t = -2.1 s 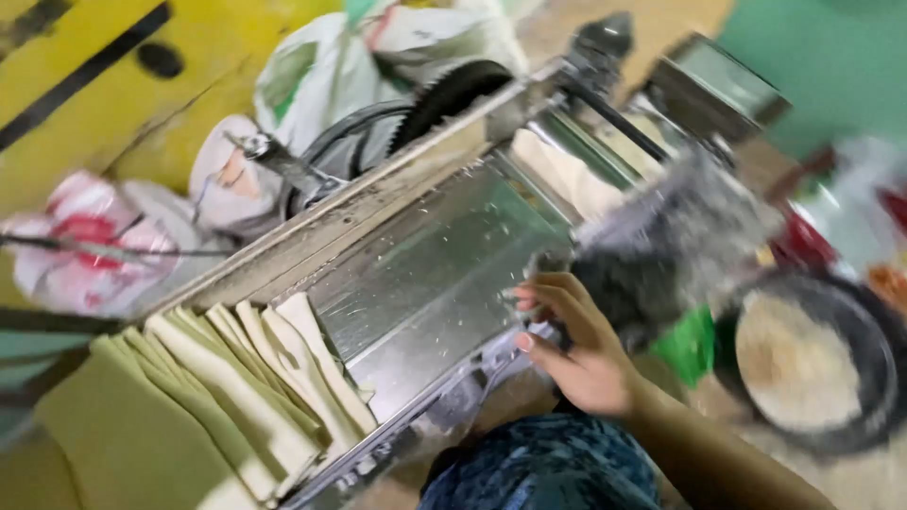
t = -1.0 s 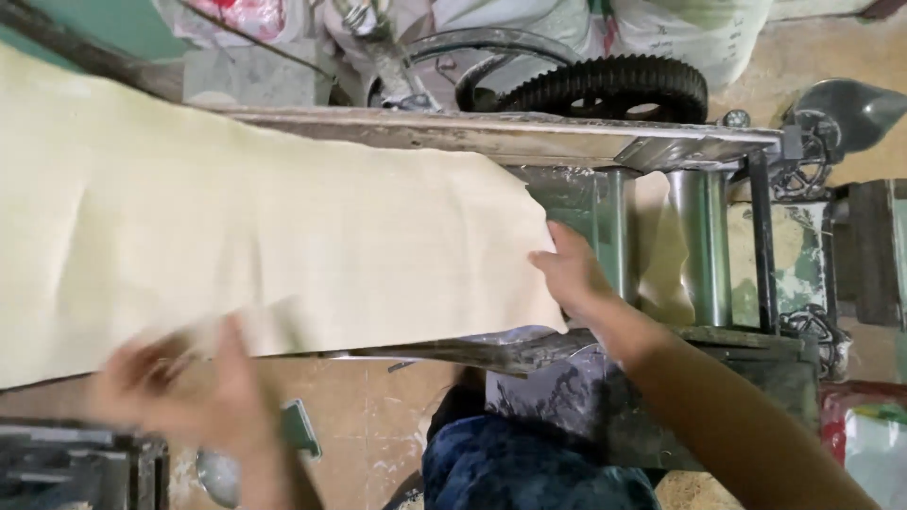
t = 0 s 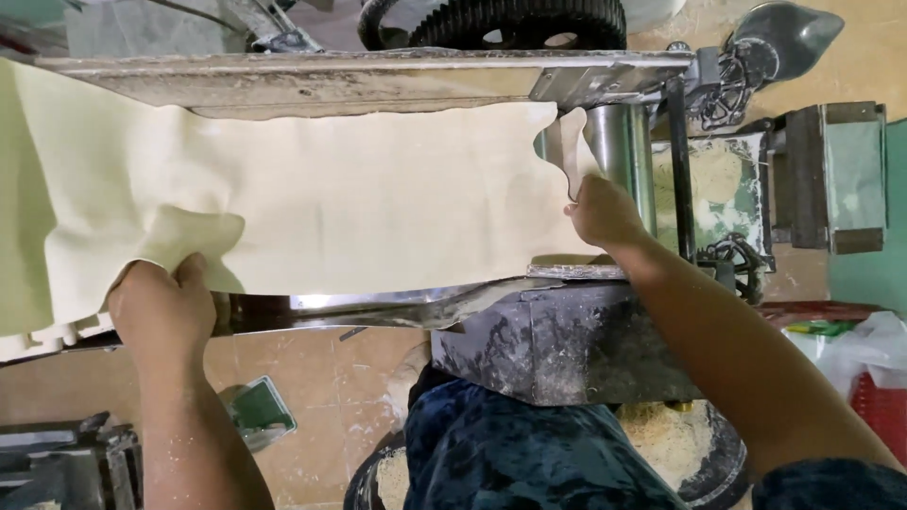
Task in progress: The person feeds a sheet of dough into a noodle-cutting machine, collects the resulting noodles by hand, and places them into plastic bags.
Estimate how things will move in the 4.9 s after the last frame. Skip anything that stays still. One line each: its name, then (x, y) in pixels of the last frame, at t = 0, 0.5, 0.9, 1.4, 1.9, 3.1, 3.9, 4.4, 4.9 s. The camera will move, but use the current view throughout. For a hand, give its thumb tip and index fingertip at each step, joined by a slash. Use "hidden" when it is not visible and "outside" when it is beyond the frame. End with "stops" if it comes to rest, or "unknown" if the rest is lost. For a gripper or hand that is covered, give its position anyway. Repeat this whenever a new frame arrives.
long pale dough sheet: (305, 201) (300, 206) (296, 208) (290, 198) (289, 205) (261, 207) (259, 208) (273, 197) (306, 205)
left hand: (188, 258)/(181, 301) (210, 267)/(196, 331) (222, 267)/(211, 322) (255, 258)/(243, 250) (298, 262)/(284, 275) (227, 320)/(194, 321) (283, 382)/(311, 353) (559, 168)/(563, 134) (451, 191)/(427, 136)
right hand: (565, 208)/(585, 200) (526, 251)/(546, 211) (512, 222)/(548, 170) (567, 173)/(612, 144) (543, 198)/(552, 176) (482, 243)/(523, 226) (515, 234)/(538, 216) (530, 234)/(535, 211) (521, 244)/(537, 214)

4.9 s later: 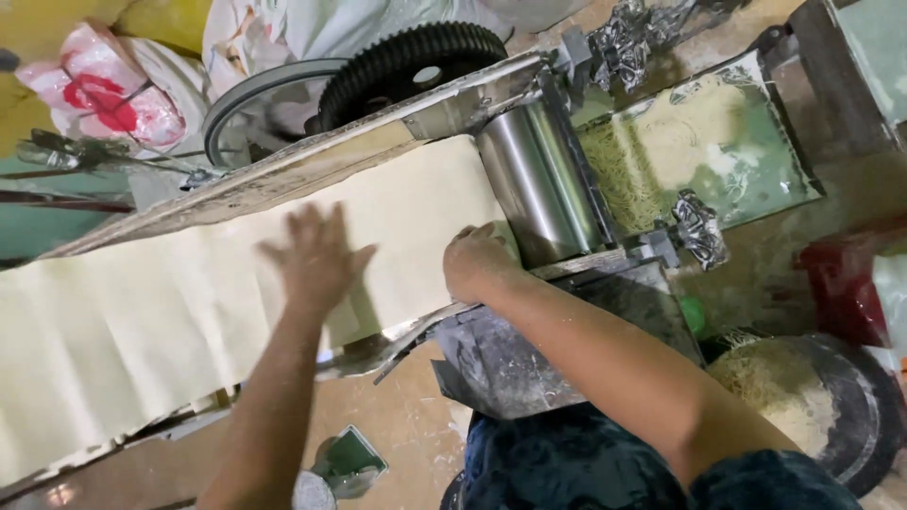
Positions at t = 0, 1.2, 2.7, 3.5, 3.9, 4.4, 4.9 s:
long pale dough sheet: (262, 290) (305, 260) (478, 210) (478, 210) (478, 210) hidden hidden
left hand: (372, 243)/(340, 203) (365, 237)/(313, 214) (548, 240)/(509, 220) (873, 218)/(817, 212) (873, 304)/(834, 318) (875, 277)/(856, 290) (655, 181)/(622, 212)
right hand: (458, 268)/(471, 234) (768, 298)/(781, 286) outside outside outside (830, 50)/(806, 34) (631, 152)/(599, 148)

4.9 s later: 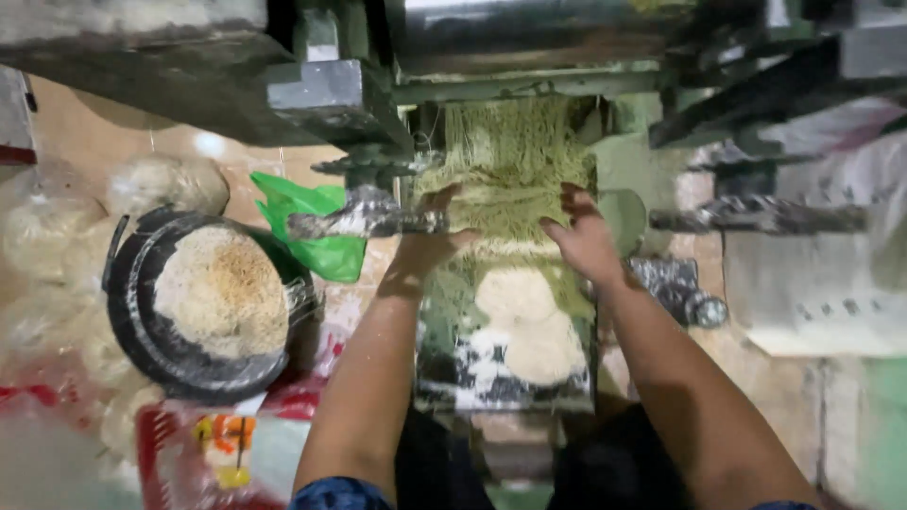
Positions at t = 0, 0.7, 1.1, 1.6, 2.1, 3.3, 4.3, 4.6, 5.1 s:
heap of cut noodles: (507, 184) (514, 107) (510, 170) stops
clear plastic bag with handles: hidden hidden hidden hidden outside (362, 452) (427, 411) (435, 410) (443, 388)
crumpled clear plastic bag: hidden hidden hidden hidden outside outside (278, 462) outside outside
left hand: (484, 238)/(459, 189) (486, 146)/(468, 110) (486, 227)/(452, 187) (397, 298)/(384, 269) (341, 464)/(326, 459) outside outside outside (358, 454)/(353, 448)
right hand: (537, 219)/(562, 186) (515, 137)/(572, 89) (518, 208)/(564, 178) (541, 275)/(569, 244) (522, 361)/(550, 329) outside/(379, 495) (492, 410)/(489, 407) (497, 412)/(490, 411) (481, 380)/(447, 371)

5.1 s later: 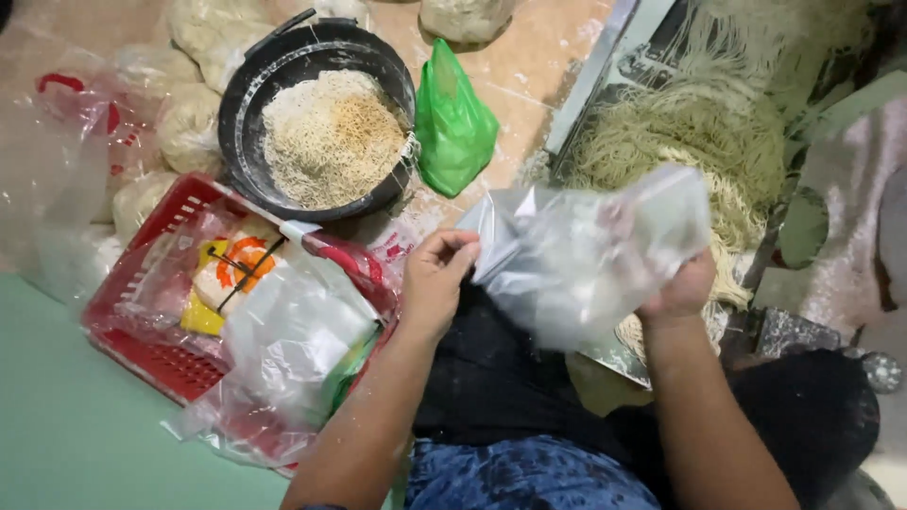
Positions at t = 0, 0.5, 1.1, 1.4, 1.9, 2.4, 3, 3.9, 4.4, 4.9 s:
clear plastic bag with handles: (581, 255) (521, 271) (525, 289) (535, 280) (549, 267) (533, 264) (536, 264) (558, 255) stops
left hand: (476, 244)/(473, 236) (474, 249)/(467, 243) (495, 247)/(484, 224) (596, 314)/(618, 300) (680, 337)/(693, 309) (735, 350)/(725, 329) (758, 347)/(742, 330) (755, 332)/(770, 321) (751, 322)/(762, 307) (765, 329)/(763, 310)
right hand: (684, 217)/(653, 183) (625, 334)/(625, 292) (593, 328)/(584, 340) (633, 299)/(604, 342) (706, 316)/(706, 363) (722, 313)/(714, 362) (746, 314)/(743, 374) (799, 330)/(806, 394) (804, 326)/(810, 396) (812, 327)/(815, 394)

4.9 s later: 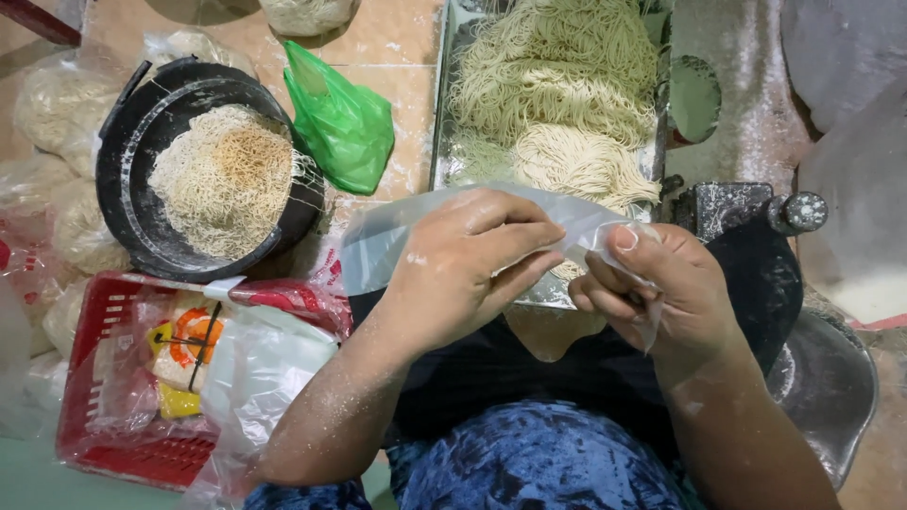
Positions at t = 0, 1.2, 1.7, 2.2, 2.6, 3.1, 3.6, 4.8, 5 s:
clear plastic bag with handles: (432, 224) (433, 227) (431, 234) (453, 244) (496, 231) (590, 233) (594, 227) (532, 173) (534, 180)
left hand: (565, 255)/(558, 237) (567, 254)/(568, 243) (560, 225)/(553, 233) (632, 223)/(622, 226) (650, 186)/(644, 189) (634, 94)/(632, 112) (580, 91)/(590, 106) (401, 40)/(411, 57) (408, 126)/(401, 131)
right hand: (617, 232)/(646, 295) (623, 233)/(655, 294) (823, 209)/(631, 230) (635, 201)/(634, 196) (668, 183)/(683, 181) (635, 246)/(637, 230) (654, 230)/(610, 208) (634, 196)/(650, 195) (673, 213)/(662, 168)

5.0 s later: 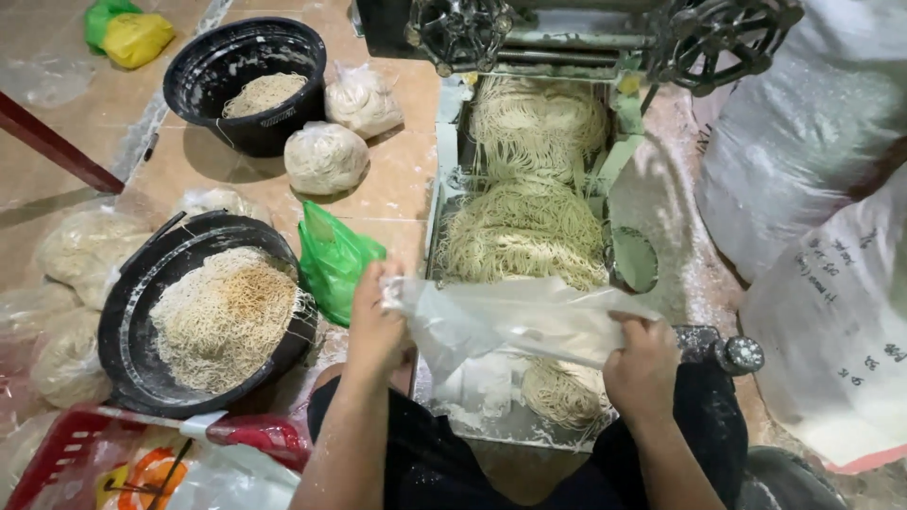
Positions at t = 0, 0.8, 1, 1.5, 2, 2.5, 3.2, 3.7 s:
bunch of pale noodles: (563, 368) (563, 368) (563, 368) (563, 368) (563, 368) (557, 311) (558, 306) (516, 339)
clear plastic bag with handles: (510, 326) (503, 347) (493, 357) (527, 374) (549, 417) (539, 442) (546, 436) (504, 413)
left hand: (411, 285)/(405, 289) (317, 340)/(313, 186) (507, 297)/(499, 236) (621, 392)/(608, 310) (625, 462)/(628, 438) (576, 345)/(516, 313) (556, 326)/(532, 297) (460, 395)/(481, 353)
right hand: (628, 354)/(614, 317) (605, 356)/(607, 335) (591, 372)/(586, 359) (622, 353)/(594, 297) (626, 307)/(678, 306) (557, 372)/(585, 356) (594, 325)/(542, 319) (577, 308)/(556, 297)

